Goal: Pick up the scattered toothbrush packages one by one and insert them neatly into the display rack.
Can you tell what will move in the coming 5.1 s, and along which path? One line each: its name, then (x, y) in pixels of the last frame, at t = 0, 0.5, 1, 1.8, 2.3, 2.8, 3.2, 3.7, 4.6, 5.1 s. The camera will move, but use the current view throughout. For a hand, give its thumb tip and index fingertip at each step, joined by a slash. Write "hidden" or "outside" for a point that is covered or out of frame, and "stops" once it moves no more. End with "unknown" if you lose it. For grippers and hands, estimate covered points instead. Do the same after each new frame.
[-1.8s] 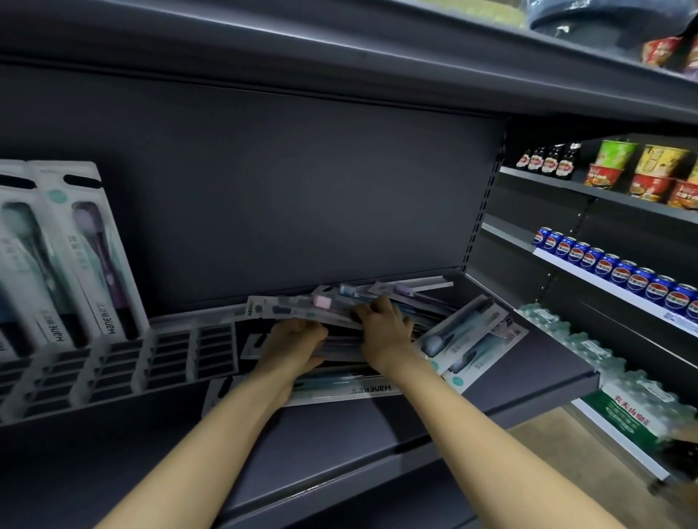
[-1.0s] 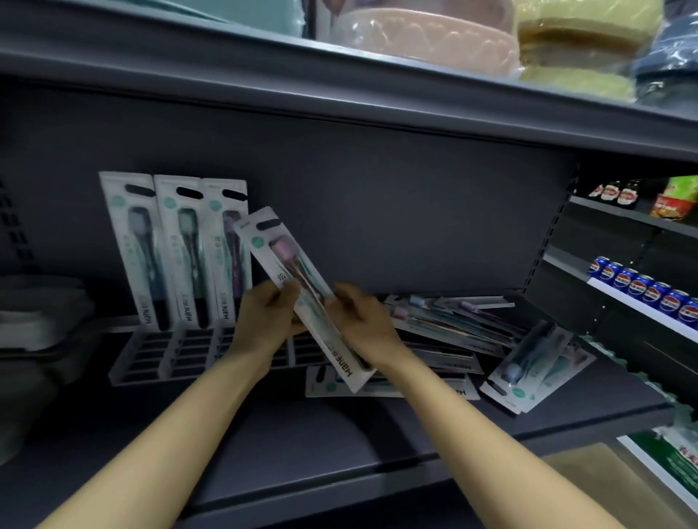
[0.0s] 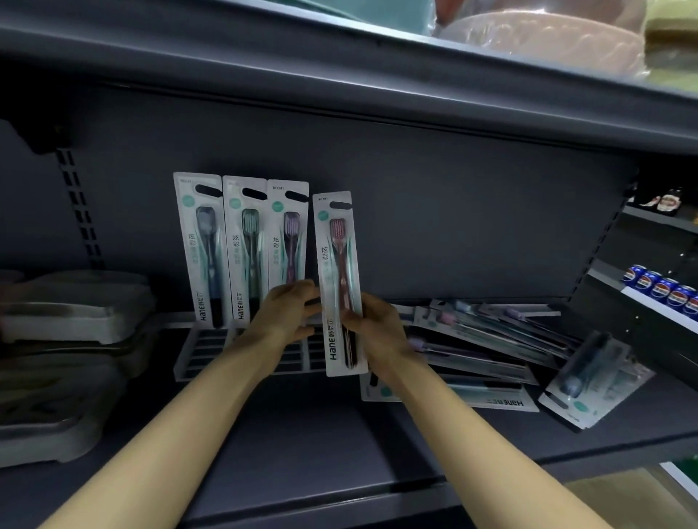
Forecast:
pink toothbrush package: (341, 284) (342, 232) (325, 243) (327, 250) stops
blue toothbrush package: (458, 393) (458, 393) (458, 393) (458, 393) (458, 393) (458, 393) (458, 393) (458, 393) (458, 393) (442, 391)
left hand: (316, 277)/(330, 280) (309, 269)/(323, 239) (300, 286)/(305, 265) (302, 294)/(311, 271) (302, 302)/(307, 275) (308, 309)/(309, 282) (358, 308)/(353, 289) (426, 337)/(427, 319) (436, 363)/(437, 314) (427, 376)/(419, 348)
right hand: (339, 311)/(331, 294) (333, 277)/(341, 261) (319, 285)/(327, 278) (318, 294)/(329, 285) (318, 298)/(328, 284) (319, 298)/(331, 287) (362, 310)/(369, 287) (460, 337)/(457, 318) (481, 354)/(469, 343) (468, 385)/(455, 368)

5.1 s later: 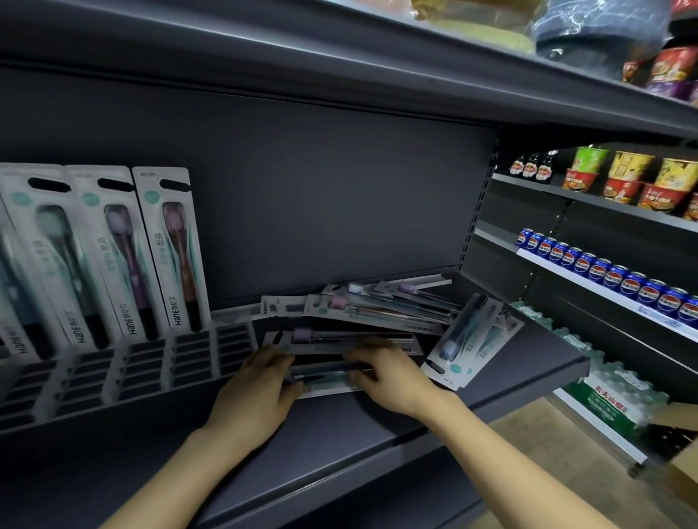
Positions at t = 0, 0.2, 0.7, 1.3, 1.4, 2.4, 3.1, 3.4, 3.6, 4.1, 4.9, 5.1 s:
blue toothbrush package: (325, 381) (323, 385) (317, 379) (279, 305) (260, 309) (48, 276) outside outside outside outside outside outside
left hand: (304, 369)/(299, 340) (291, 366)/(291, 353) (279, 385)/(274, 368) (273, 361)/(237, 301) (263, 381)/(260, 346) (36, 357)/(16, 301) outside outside outside outside outside outside
right hand: (351, 370)/(341, 354) (349, 375)/(341, 358) (339, 377)/(328, 358) (273, 327)/(282, 322) (251, 334)/(260, 329) (83, 373)/(88, 337) (22, 339)/(31, 299) (7, 321)/(31, 290) (4, 332)/(36, 300) (8, 324)/(37, 294) (7, 338)/(43, 309) (7, 336)/(42, 310)

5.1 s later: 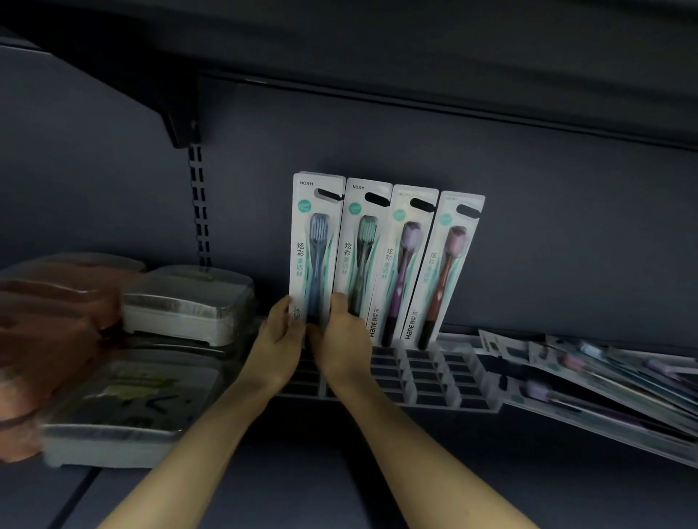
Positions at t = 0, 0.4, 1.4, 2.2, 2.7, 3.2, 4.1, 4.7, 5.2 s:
blue toothbrush package: outside outside outside outside outside outside (571, 361) (456, 309) (378, 302)
left hand: (299, 318)/(301, 294) (311, 316)/(296, 293) (476, 391)/(481, 346) outside outside outside (611, 274)/(616, 230) (447, 392)/(453, 365) (371, 370)/(366, 375)
right hand: (308, 316)/(326, 299) (318, 318)/(330, 297) (505, 387)/(509, 349) outside outside outside (595, 397)/(594, 378) (459, 332)/(457, 316) (376, 339)/(392, 322)

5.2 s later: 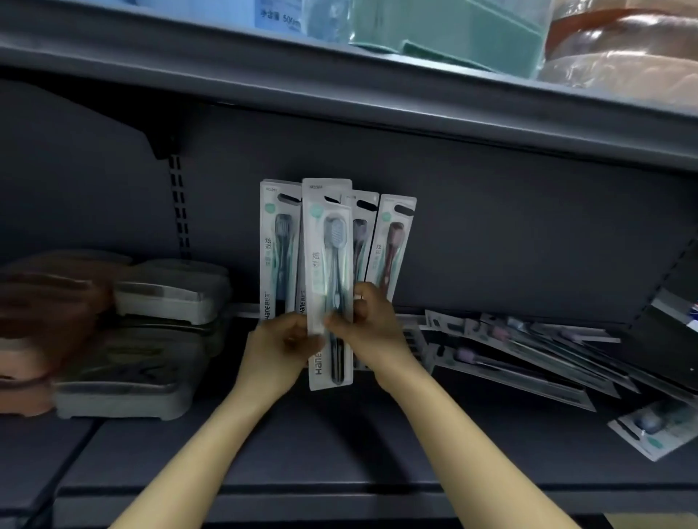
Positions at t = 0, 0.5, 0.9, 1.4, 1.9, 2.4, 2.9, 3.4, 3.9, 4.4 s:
blue toothbrush package: (329, 284) (282, 247) (267, 234) (271, 237) (272, 241) (265, 245) (265, 251) stops
left hand: (321, 336)/(317, 340) (284, 301)/(282, 284) (268, 290)/(258, 252) (258, 297)/(256, 246) (254, 306)/(257, 252) (257, 309)/(253, 256) (262, 317)/(256, 262) (262, 318)/(253, 266) (267, 320)/(254, 269) (276, 327)/(257, 269)
right hand: (323, 310)/(332, 296) (294, 324)/(297, 303) (282, 309)/(290, 285) (279, 307)/(291, 291) (280, 307)/(291, 293) (279, 310)/(290, 294) (275, 314)/(291, 298) (274, 315)/(291, 305) (285, 315)/(289, 313) (286, 320)/(289, 316)

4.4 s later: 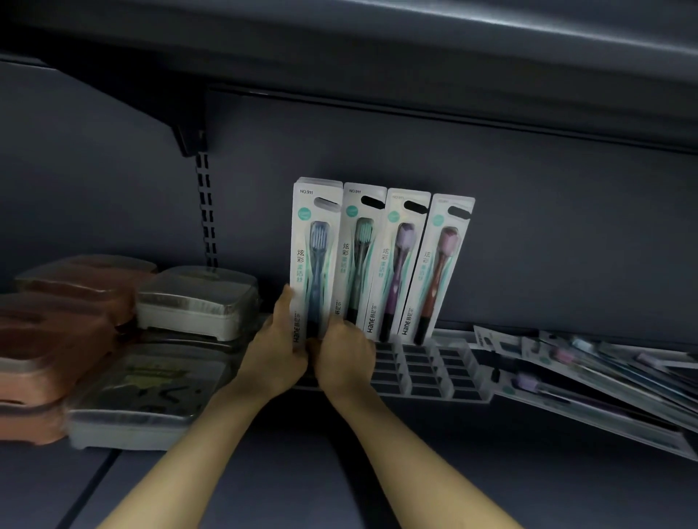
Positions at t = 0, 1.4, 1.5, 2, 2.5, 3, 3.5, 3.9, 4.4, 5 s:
purple toothbrush package: (585, 409) (585, 409) (585, 409) (585, 409) (585, 409) (585, 409) (580, 408) (574, 409) (585, 398) (610, 372)
left hand: (311, 346)/(290, 278) (532, 397)/(517, 348) (557, 410)/(546, 361) (658, 445)/(639, 388) (613, 431)/(599, 376) (569, 399)/(555, 351) (558, 383)/(560, 383) (535, 382)/(545, 388) (539, 394)/(562, 390) (570, 354)/(569, 325)
right hand: (320, 336)/(324, 332) (550, 398)/(548, 362) (578, 410)/(575, 372) (690, 444)/(686, 399) (656, 431)/(650, 391) (614, 401)/(608, 374) (598, 400)/(583, 393) (600, 398)/(587, 393) (594, 391)/(576, 372) (603, 361)/(605, 367)

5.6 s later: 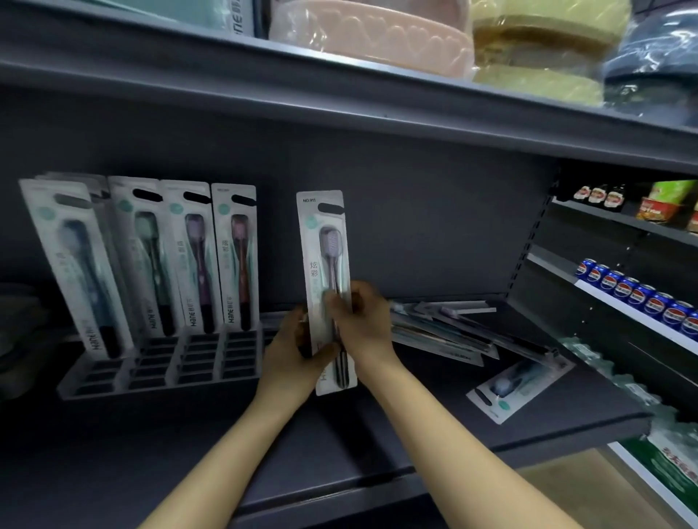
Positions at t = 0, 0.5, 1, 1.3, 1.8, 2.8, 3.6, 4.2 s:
purple toothbrush package: (328, 292) (246, 286) (208, 294) (191, 287) (193, 269) (187, 247) (195, 250) (200, 257)
left hand: (336, 344)/(321, 307) (246, 344)/(256, 332) (208, 349)/(221, 335) (188, 345)/(201, 341) (169, 341)/(178, 304) (153, 341)/(171, 288) (156, 345)/(173, 287) (162, 348)/(178, 293)
right hand: (328, 288)/(331, 299) (247, 283)/(248, 285) (234, 289)/(230, 282) (209, 336)/(219, 317) (198, 347)/(206, 328) (193, 317)/(195, 305) (199, 314)/(210, 302) (198, 317)/(215, 308)

